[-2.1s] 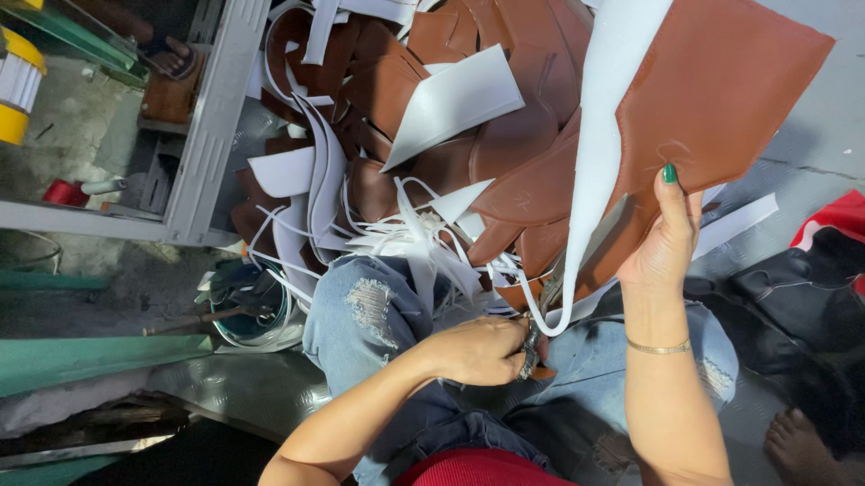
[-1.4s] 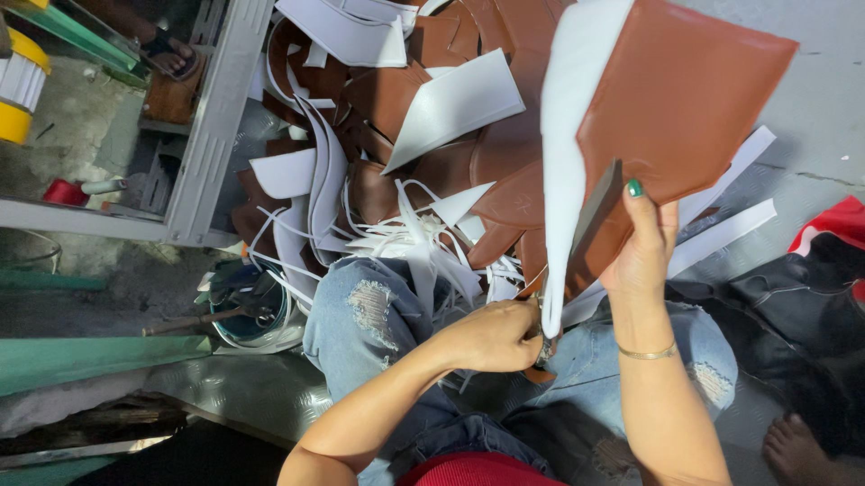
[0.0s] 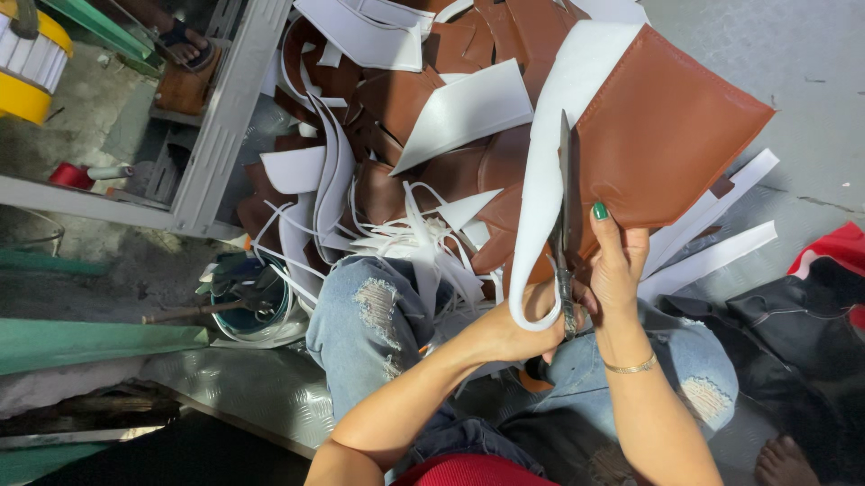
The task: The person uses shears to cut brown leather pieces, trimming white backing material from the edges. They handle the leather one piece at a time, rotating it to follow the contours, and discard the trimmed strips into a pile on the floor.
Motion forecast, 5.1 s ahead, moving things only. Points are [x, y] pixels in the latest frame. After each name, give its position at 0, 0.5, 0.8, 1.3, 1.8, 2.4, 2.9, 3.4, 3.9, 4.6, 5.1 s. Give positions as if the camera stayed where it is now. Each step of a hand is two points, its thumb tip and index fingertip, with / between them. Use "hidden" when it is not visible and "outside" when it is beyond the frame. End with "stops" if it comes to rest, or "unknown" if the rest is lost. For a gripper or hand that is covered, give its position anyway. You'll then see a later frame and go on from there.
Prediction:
metal shears: [562, 236] [551, 242] [556, 261] [544, 266] [526, 228] [512, 218] [515, 200] [561, 156] [538, 169] [439, 150] [447, 155]
wide brown leather panel with curved tail: [651, 142] [626, 145] [620, 162] [602, 165] [586, 174] [580, 177] [586, 179] [639, 166] [627, 179] [663, 178] [592, 194]
left hand: [580, 320]/[591, 308] [573, 316]/[592, 308] [541, 369]/[572, 360] [551, 362]/[566, 359] [531, 324]/[541, 345] [524, 307]/[530, 329] [528, 285]/[537, 305] [551, 236]/[561, 253] [531, 255]/[550, 259] [463, 164]/[474, 166] [470, 172]/[479, 175]
right hand: [600, 208]/[609, 185] [592, 220]/[590, 196] [615, 226]/[609, 194] [611, 232]/[605, 212] [599, 241]/[591, 225] [603, 244]/[595, 227] [610, 247]/[603, 230] [642, 232]/[639, 212] [639, 242]/[634, 220] [651, 212]/[682, 202] [605, 214]/[658, 179]

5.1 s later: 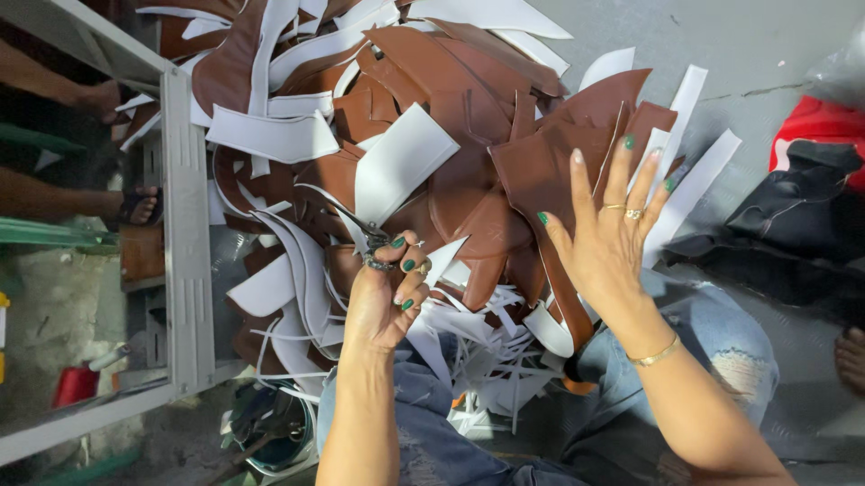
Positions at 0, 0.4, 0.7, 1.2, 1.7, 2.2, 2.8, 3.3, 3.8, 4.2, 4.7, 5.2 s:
metal shears: [370, 236] [332, 248] [287, 269] [264, 276] [281, 280] [250, 275] [259, 268] [239, 277] [224, 281] [220, 294] [220, 279] [266, 268]
triangular white-backed leather piece: [401, 162] [401, 162] [401, 162] [401, 162] [401, 162] [401, 162] [401, 162] [401, 162] [344, 202] [379, 180] [465, 267] [465, 267]
long curved white-backed leather piece: [273, 135] [273, 135] [273, 135] [273, 135] [272, 130] [351, 85] [404, 155] [404, 155] [404, 155] [404, 155] [404, 155] [365, 158]
left hand: [399, 243]/[410, 241] [367, 248]/[381, 240] [316, 264]/[329, 257] [292, 266]/[307, 263] [311, 269]/[324, 261] [277, 256]/[287, 256] [292, 253]/[301, 247] [261, 257]/[271, 253] [252, 263]/[259, 257] [248, 270]/[259, 265] [249, 262]/[262, 267] [295, 259]/[315, 253]
right hand: [550, 220]/[583, 172] [521, 234]/[522, 216] [369, 175]/[360, 157] [320, 129]/[323, 127] [340, 155]/[341, 146] [467, 78]/[468, 66] [402, 150]/[392, 147] [397, 191]/[380, 168] [374, 198]/[367, 189] [387, 132]/[386, 140] [368, 211]/[374, 191] [415, 148]/[420, 145]

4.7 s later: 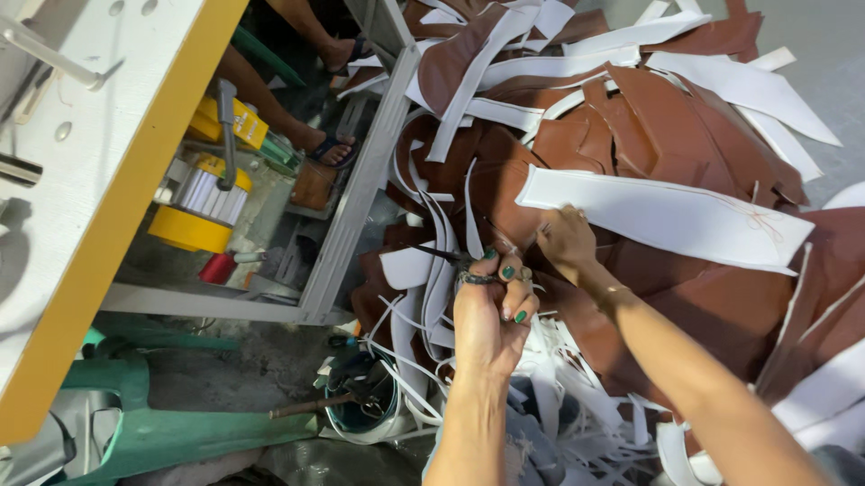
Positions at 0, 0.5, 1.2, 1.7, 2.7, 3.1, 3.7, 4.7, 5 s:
metal shears: [459, 262] [497, 266] [677, 472] [674, 482] [700, 473] [691, 458] [688, 459] [657, 368] [615, 317]
long curved white-backed leather piece: [665, 216] [622, 201] outside outside outside outside outside outside outside
left hand: [490, 256]/[500, 265] [530, 269]/[545, 270] outside outside outside outside outside [713, 428]/[686, 442] [663, 328]/[663, 344]
right hand: [538, 235]/[549, 219] [631, 196]/[632, 194] [784, 385]/[784, 394] [779, 396]/[802, 405] [746, 426]/[777, 426] [738, 428]/[767, 429] [738, 419]/[763, 422] [750, 444]/[722, 427] [839, 408]/[849, 383]

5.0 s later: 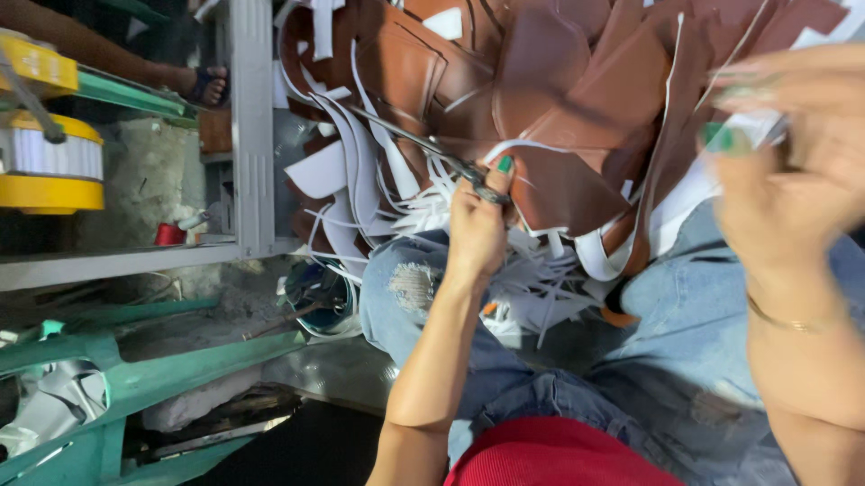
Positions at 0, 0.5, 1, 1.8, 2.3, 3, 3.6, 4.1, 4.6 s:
metal shears: [459, 165] [458, 180] [444, 160] [404, 167] [456, 171] [581, 313] [573, 299] [572, 303] [573, 277]
long curved white-backed leather piece: [561, 189] [565, 207] [548, 191] [522, 202] [568, 206] [697, 45] [649, 72] [649, 84] [638, 89]
left hand: [506, 161]/[515, 178] [507, 184]/[515, 204] [499, 172]/[511, 195] [467, 185]/[485, 202] [529, 179]/[541, 183] [565, 409]/[582, 398] [548, 392]/[570, 384] [563, 396]/[582, 396] [575, 375]/[591, 372]
right hand: [662, 186]/[668, 157] [679, 341]/[678, 322] [767, 406]/[759, 383] [802, 318]/[771, 305] [627, 232]/[567, 268] [739, 17]/outside [677, 49]/[679, 13] [677, 55]/[674, 28] [657, 67]/[659, 39]

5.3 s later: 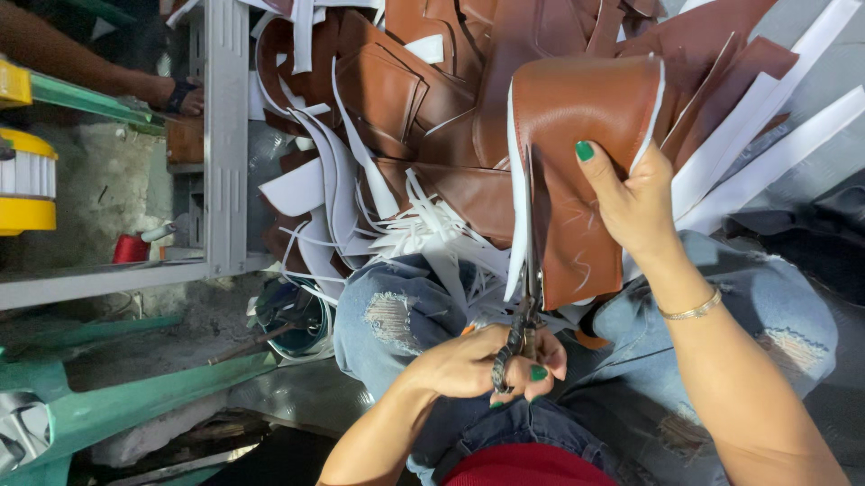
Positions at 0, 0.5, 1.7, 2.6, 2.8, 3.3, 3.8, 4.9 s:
metal shears: [531, 290] [521, 305] [528, 288] [528, 265] [530, 265] [521, 257] [531, 278] [516, 272]
long curved white-backed leather piece: [574, 155] [580, 168] [599, 140] [571, 161] [569, 167] [567, 170] [586, 180] [577, 135]
left hand: [529, 386]/[556, 378] [510, 369]/[517, 355] [530, 363]/[538, 347] [522, 368]/[545, 364] [524, 370]/[554, 364] [535, 353]/[557, 353] [518, 384]/[543, 372] [504, 376]/[538, 370]
right hand: [585, 149]/[589, 123] [609, 113]/[589, 95] [619, 129]/[629, 83] [587, 154]/[594, 114] [588, 154]/[593, 117] [580, 162]/[586, 121] [634, 126]/[604, 99] [604, 163]/[597, 126]

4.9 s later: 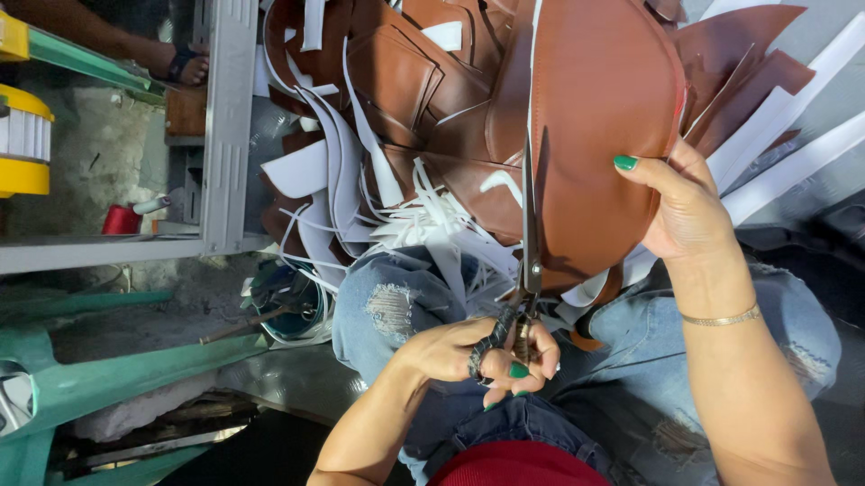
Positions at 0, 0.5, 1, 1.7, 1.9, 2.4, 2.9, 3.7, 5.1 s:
metal shears: [530, 270] [530, 272] [522, 258] [537, 289] [536, 289] [536, 279] [535, 276] [527, 266] [505, 250]
long curved white-backed leather piece: [601, 135] [601, 134] [580, 139] [613, 139] [614, 141] [598, 154] [597, 153] [577, 179] [563, 212]
left hand: [512, 374]/[546, 370] [525, 378]/[548, 377] [518, 369]/[549, 363] [525, 391]/[546, 384] [523, 391]/[547, 385] [532, 381]/[551, 378] [526, 383]/[551, 381] [513, 376]/[551, 373] [502, 361]/[540, 352]
right hand: [627, 166]/[622, 128] [625, 168]/[617, 130] [614, 190]/[602, 154] [623, 174]/[617, 143] [624, 173]/[617, 144] [610, 189]/[601, 158] [609, 192]/[602, 162] [598, 218]/[585, 175] [593, 243]/[575, 205]

